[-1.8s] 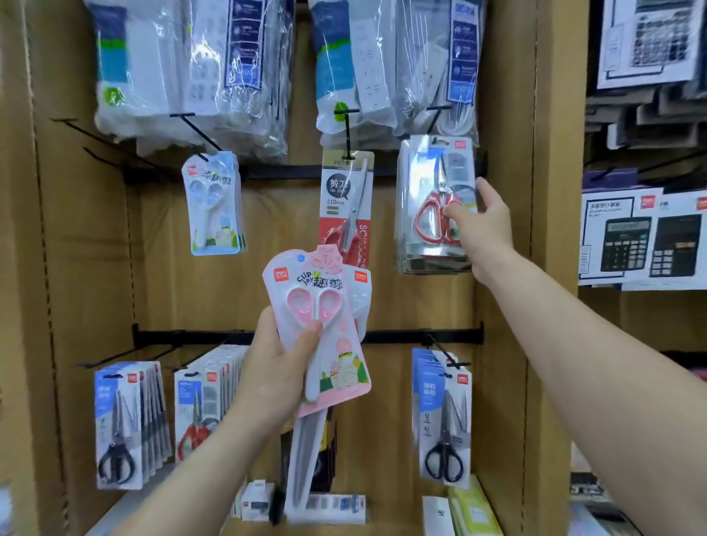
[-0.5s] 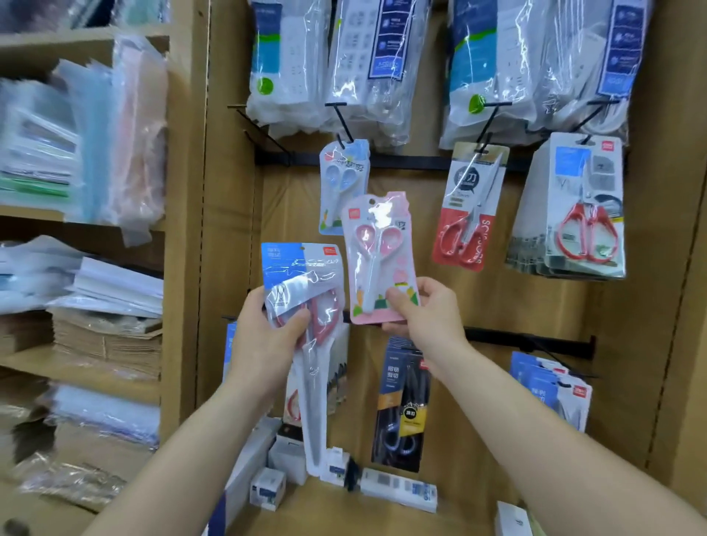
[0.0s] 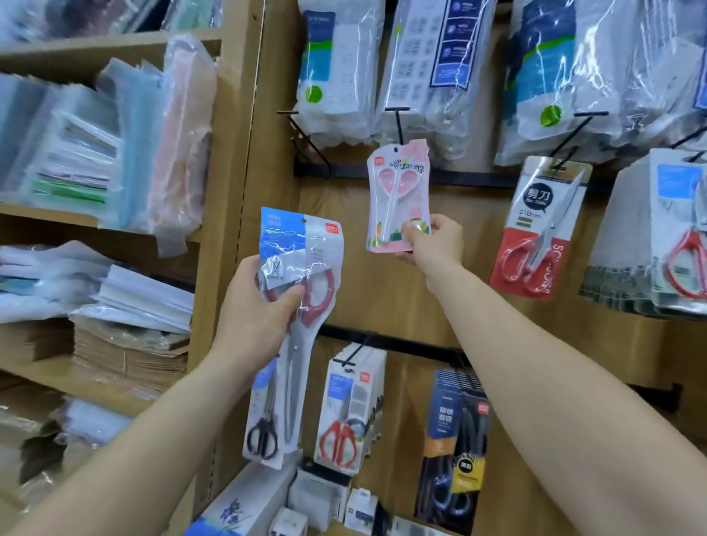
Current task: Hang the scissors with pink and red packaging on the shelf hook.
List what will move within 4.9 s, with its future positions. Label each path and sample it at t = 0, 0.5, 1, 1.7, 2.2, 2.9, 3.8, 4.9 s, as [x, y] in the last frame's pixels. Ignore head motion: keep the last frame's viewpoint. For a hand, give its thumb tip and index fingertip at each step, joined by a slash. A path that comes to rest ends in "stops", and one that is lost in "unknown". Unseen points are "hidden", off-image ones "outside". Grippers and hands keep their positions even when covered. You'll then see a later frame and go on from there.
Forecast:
red scissors in tapered blue-white pack: [298, 309] [285, 315] [326, 339] [481, 395] [403, 374] [294, 208] [281, 198] [287, 211]
left hand: [301, 282]/[285, 257] [290, 292]/[273, 269] [325, 308]/[312, 286] [418, 360]/[413, 349] [313, 388]/[290, 346] [227, 257]/[209, 223] [222, 262]/[207, 230] [279, 387]/[266, 347]
right hand: [407, 226]/[410, 226] [401, 222]/[405, 225] [341, 318]/[342, 315] [455, 391]/[449, 375] [395, 371]/[393, 362] [309, 207]/[310, 203] [293, 188]/[295, 193] [313, 346]/[329, 333]

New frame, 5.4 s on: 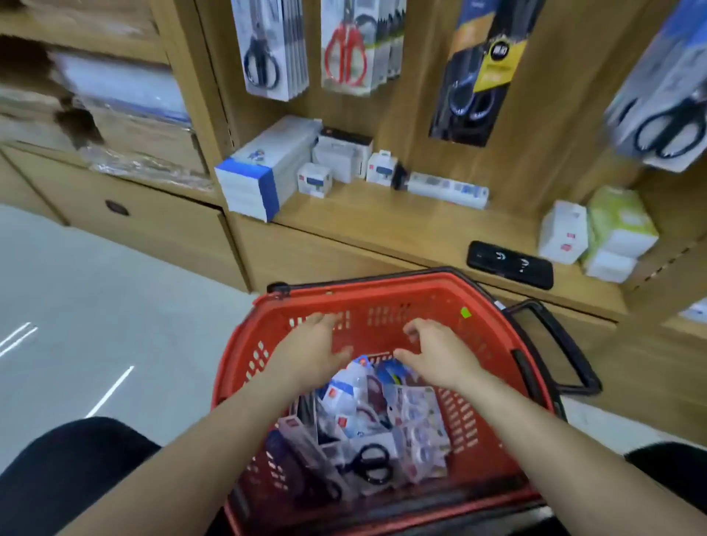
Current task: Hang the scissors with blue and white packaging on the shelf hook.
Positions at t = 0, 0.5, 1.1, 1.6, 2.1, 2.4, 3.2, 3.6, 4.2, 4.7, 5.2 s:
black scissors in blue-white pack: [362, 462] [362, 462] [364, 476] [399, 393] [406, 408] [384, 421] [327, 447] [334, 444] [332, 443] [326, 448] [307, 443]
black scissors in blue-grey pack: hidden hidden hidden [336, 428] [337, 419] [345, 404] [332, 374] [341, 369] [339, 370] [332, 371] [345, 358]
blue children's scissors pack: hidden hidden [409, 410] hidden hidden hidden [403, 417] [402, 414] [405, 413] [406, 399] [421, 387]
left hand: [349, 347]/[336, 318] [343, 382]/[329, 372] [307, 382]/[304, 376] [345, 416]/[332, 394] [342, 425]/[314, 405] [347, 417]/[338, 401] [342, 440]/[327, 422] [346, 433]/[331, 416] [347, 429]/[333, 414] [341, 431]/[327, 418] [324, 427]/[308, 418]
right hand: [395, 351]/[406, 333] [374, 401]/[388, 375] [310, 449]/[315, 441] [419, 381]/[417, 380] [428, 388]/[425, 391] [406, 394]/[395, 390] [401, 436]/[407, 454] [385, 443]/[425, 423] [392, 399]/[405, 400] [395, 395]/[399, 393] [410, 382]/[414, 372]

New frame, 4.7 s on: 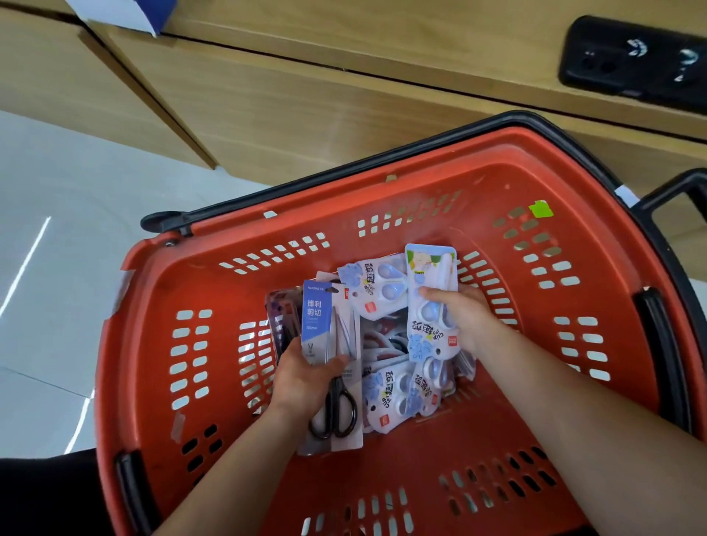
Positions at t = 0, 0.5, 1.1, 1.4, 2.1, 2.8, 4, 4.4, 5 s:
black scissors in blue-white pack: [331, 366] [304, 373] [330, 362] [326, 385] [337, 397] [339, 455] [302, 446] [301, 446] [243, 498]
black scissors in blue-grey pack: [327, 276] [338, 268] [360, 251] [367, 257] [335, 249] [327, 269] [326, 266] [319, 262] [221, 178]
blue children's scissors pack: [432, 302] [456, 299] [447, 334] [424, 340] [401, 346] [368, 375] [342, 373] [338, 375] [278, 424]
blue children's scissors pack: [378, 286] [394, 309] [402, 382] [383, 390] [348, 326] [309, 346] [288, 343] [281, 342] [159, 344]
blue children's scissors pack: [425, 381] [425, 381] hidden hidden hidden hidden [420, 349] [405, 320] [448, 316]
left hand: [346, 354]/[327, 336] [321, 358]/[300, 345] [335, 350]/[338, 334] [372, 366]/[353, 337] [350, 339]/[352, 326] [349, 344]/[345, 328] [342, 367]/[322, 332] [340, 366]/[321, 332] [283, 371]/[251, 315]
right hand: [416, 295]/[422, 289] [438, 286]/[444, 271] [429, 334]/[415, 303] [402, 336]/[395, 307] [398, 307]/[385, 299] [362, 337]/[362, 322] [397, 376]/[435, 343] [388, 322]/[398, 300] [446, 308]/[475, 245]

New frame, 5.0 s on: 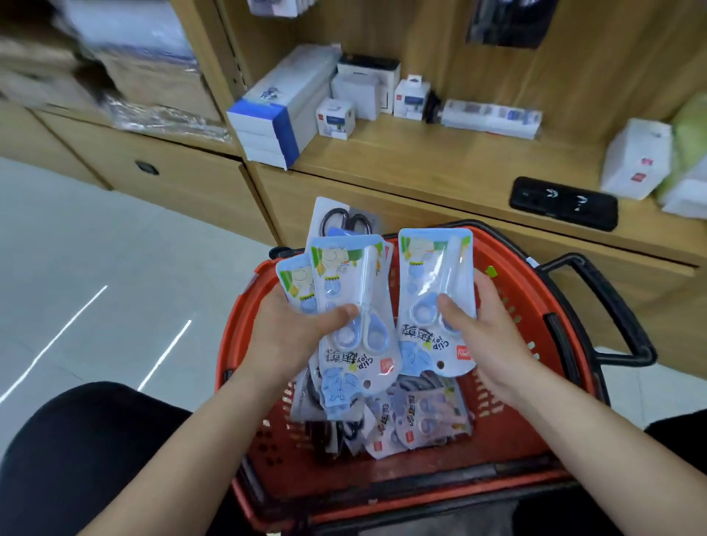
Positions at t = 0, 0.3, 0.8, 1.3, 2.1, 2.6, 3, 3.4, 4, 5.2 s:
black scissors in blue-white pack: [321, 381] [302, 375] [303, 218] outside hidden hidden hidden hidden hidden hidden
black scissors in blue-grey pack: [344, 221] [311, 187] [304, 77] outside hidden hidden hidden hidden hidden hidden
blue children's scissors pack: [353, 320] [332, 300] [321, 171] outside hidden hidden hidden hidden hidden hidden
blue children's scissors pack: [299, 290] [267, 267] [266, 143] outside hidden hidden hidden hidden hidden hidden
blue children's scissors pack: [436, 302] [434, 297] [408, 170] outside hidden hidden hidden hidden hidden hidden
left hand: [352, 312]/[340, 284] [330, 287]/[314, 260] [317, 165]/[309, 152] outside unknown
right hand: [435, 298]/[449, 266] [434, 327]/[437, 271] [416, 162]/[428, 160] outside unknown

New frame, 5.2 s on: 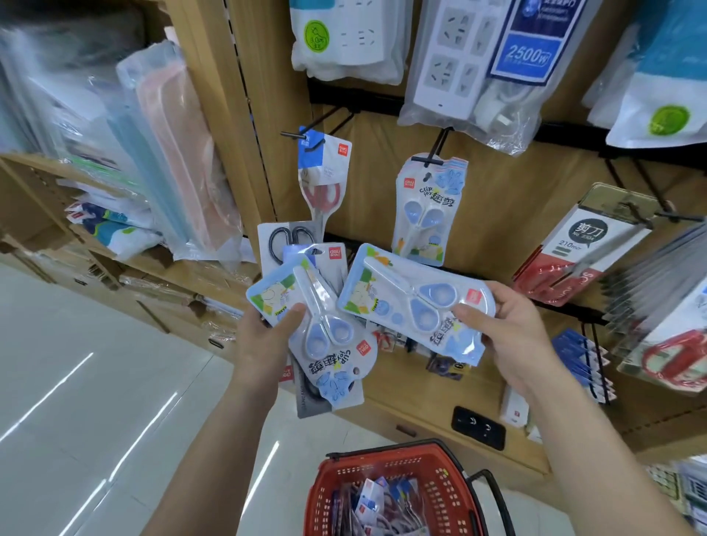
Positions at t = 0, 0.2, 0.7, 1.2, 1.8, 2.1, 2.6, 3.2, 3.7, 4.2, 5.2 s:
black scissors in blue-white pack: [325, 343] [323, 346] [358, 425] [363, 412] [359, 337] [351, 327] [349, 323] [385, 363] [352, 325] [362, 325] [351, 315]
black scissors in blue-grey pack: [291, 245] [297, 246] [378, 270] [362, 266] [337, 257] [325, 253] [323, 251] [345, 256] [317, 261] [340, 256] [338, 238]
blue children's scissors pack: [418, 303] [437, 303] [426, 361] [403, 352] [432, 280] [426, 226] [432, 202] stops
blue children's scissors pack: [317, 329] [319, 329] [362, 337] [341, 321] [350, 346] [338, 342] [337, 339] [385, 315] [408, 311] [450, 338] [437, 257]
left hand: [299, 308]/[296, 299] [304, 308]/[301, 299] [367, 334]/[365, 324] [373, 327]/[359, 308] [326, 308]/[328, 298] [314, 303]/[317, 296] [315, 301]/[318, 293] [364, 295]/[356, 292] [333, 310]/[331, 296] [345, 301]/[342, 296] [352, 297]/[340, 287]
right hand: [453, 311]/[455, 291] [475, 284]/[477, 283] [394, 306]/[421, 290] [398, 324]/[422, 306] [431, 286]/[445, 270] [430, 232]/[445, 216] [433, 237]/[458, 237] [404, 334]/[412, 332] [430, 338]/[440, 322] [443, 292]/[448, 290] [442, 240]/[452, 226]

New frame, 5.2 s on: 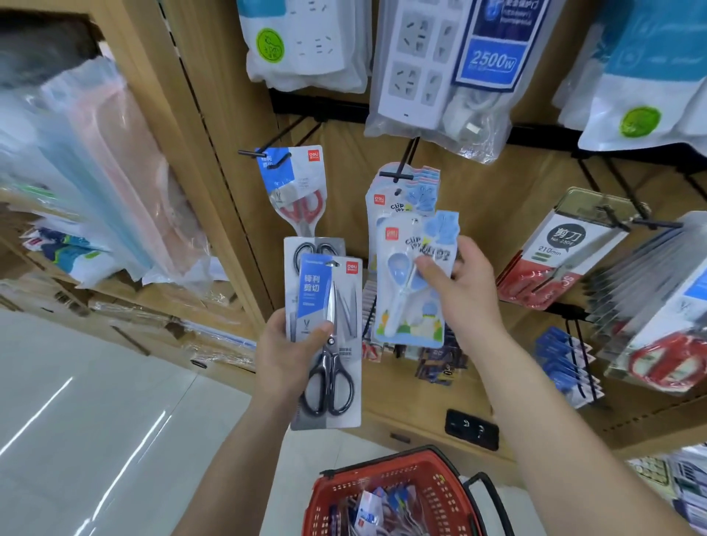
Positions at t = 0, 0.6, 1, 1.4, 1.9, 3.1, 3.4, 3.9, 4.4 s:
black scissors in blue-white pack: [328, 341] [312, 351] [349, 348] [391, 355] [443, 371] [561, 448] [567, 445] [562, 414] [579, 403]
black scissors in blue-grey pack: [309, 260] [295, 261] [325, 265] [343, 324] [367, 364] [477, 441] [482, 444] [480, 450] [492, 455]
blue children's scissors pack: [413, 279] [406, 231] [370, 236] stops
left hand: [328, 322]/[315, 311] [315, 329]/[301, 320] [348, 330]/[335, 317] [367, 345]/[352, 327] [367, 360]/[360, 362] [477, 440]/[470, 435] [483, 442]/[475, 433] [479, 448]/[473, 444] [492, 451]/[491, 446]
right hand: [418, 257]/[427, 242] [402, 214]/[413, 223] [361, 362]/[369, 349] [410, 366]/[410, 358] [457, 377]/[454, 378] [566, 462]/[564, 454] [569, 460]/[568, 453] [568, 426]/[567, 431] [528, 469]/[522, 467]

